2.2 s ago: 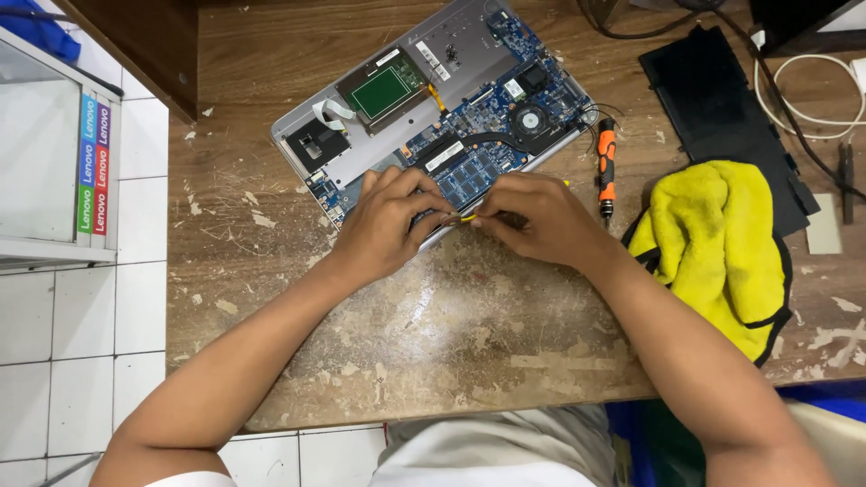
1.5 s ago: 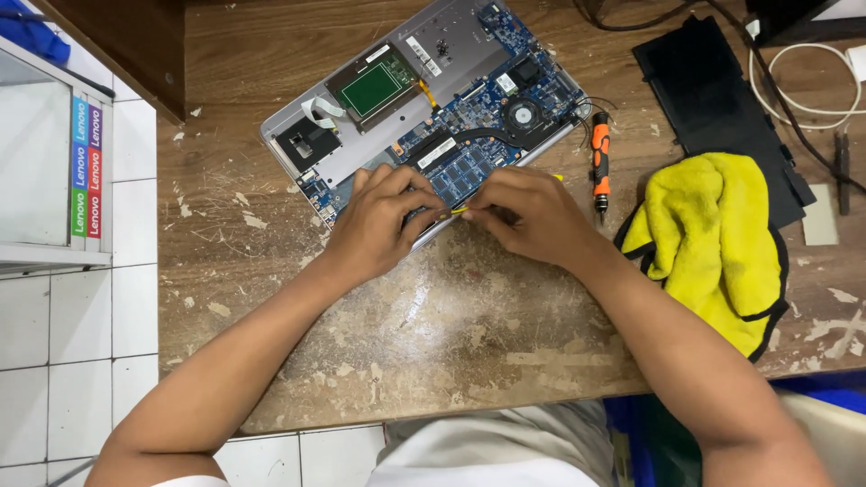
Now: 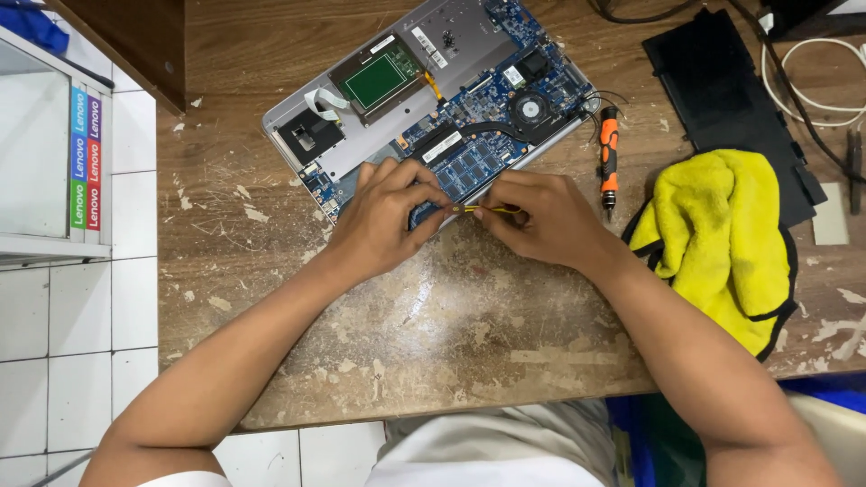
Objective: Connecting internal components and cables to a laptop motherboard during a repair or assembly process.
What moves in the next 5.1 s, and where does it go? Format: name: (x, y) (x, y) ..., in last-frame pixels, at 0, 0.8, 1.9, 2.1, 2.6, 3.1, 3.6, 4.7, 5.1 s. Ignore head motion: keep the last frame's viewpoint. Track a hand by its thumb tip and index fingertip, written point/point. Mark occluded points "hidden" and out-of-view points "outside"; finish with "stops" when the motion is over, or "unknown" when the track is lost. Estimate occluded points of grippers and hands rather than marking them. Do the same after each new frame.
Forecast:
thin yellow-handled tool: (472, 208) (460, 205) (455, 215) (456, 215) (457, 216) (455, 217) (458, 215) (468, 212) (466, 214)

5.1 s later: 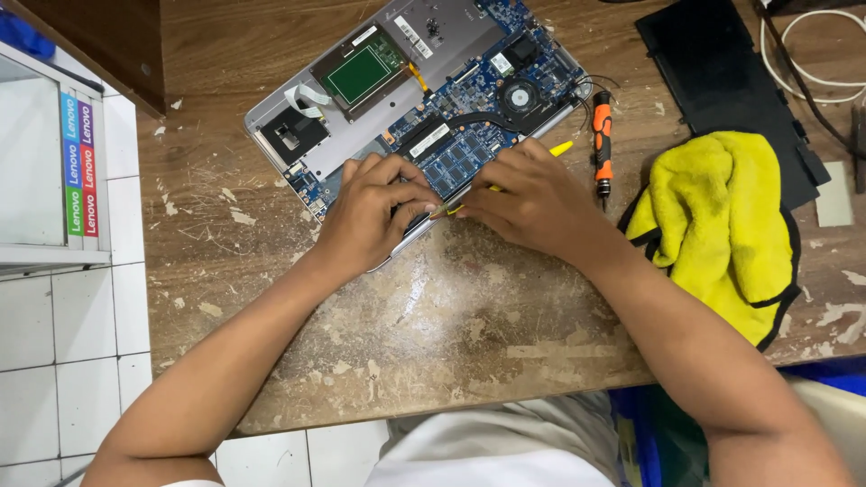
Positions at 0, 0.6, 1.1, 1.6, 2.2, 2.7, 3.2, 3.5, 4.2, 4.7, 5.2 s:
thin yellow-handled tool: (456, 210) (462, 205) (457, 207) (455, 207) (459, 207) (453, 211) (461, 203) (458, 206) (456, 207) (464, 201) (475, 181)
right hand: (459, 209)/(472, 205) (464, 204)/(475, 201) (462, 207)/(471, 201) (459, 207)/(468, 201) (461, 207)/(472, 202) (457, 209)/(468, 203) (462, 206)/(473, 199) (459, 207)/(471, 200) (457, 206)/(469, 200) (465, 202)/(477, 196) (479, 179)/(485, 177)

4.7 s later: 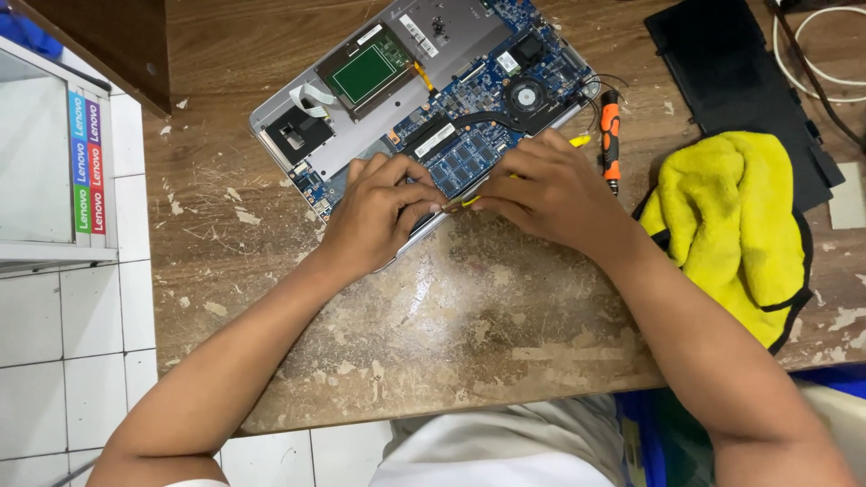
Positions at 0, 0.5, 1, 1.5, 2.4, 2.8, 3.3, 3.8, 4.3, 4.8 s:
thin yellow-handled tool: (470, 202) (481, 182) (467, 203) (476, 195) (480, 201) (477, 205) (470, 211) (476, 209) (466, 216) (466, 212)
right hand: (471, 203)/(482, 197) (484, 180)/(491, 178) (469, 202)/(477, 199) (477, 194)/(485, 194) (480, 199)/(491, 198) (474, 208)/(488, 205) (470, 214)/(482, 210) (473, 211)/(490, 209) (468, 215)/(479, 213) (469, 213)/(479, 209)

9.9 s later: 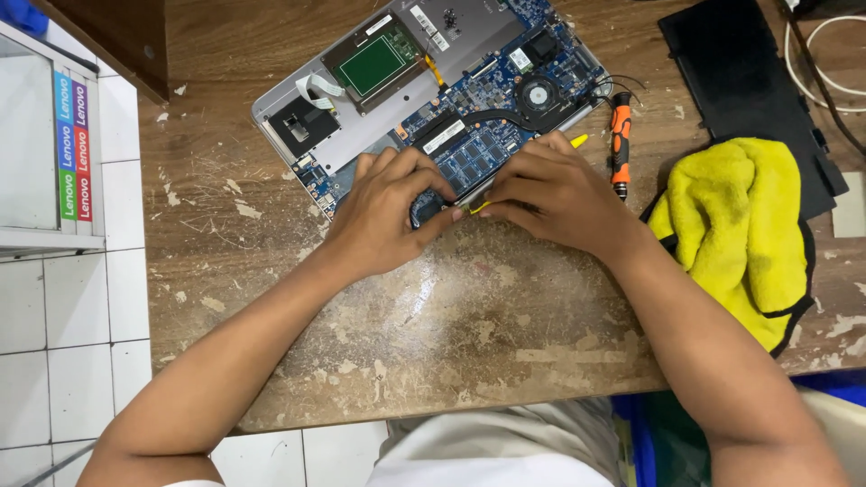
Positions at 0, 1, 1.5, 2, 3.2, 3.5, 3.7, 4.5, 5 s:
thin yellow-handled tool: (479, 208) (472, 204) (473, 203) (467, 209) (484, 192) (494, 199) (478, 209) (469, 212) (481, 201)
right hand: (479, 210)/(491, 205) (480, 204)/(487, 204) (484, 200)/(488, 204) (478, 205)/(479, 206) (489, 194)/(497, 189) (494, 201)/(500, 195) (482, 212)/(487, 206) (473, 212)/(483, 205) (481, 205)/(491, 200)

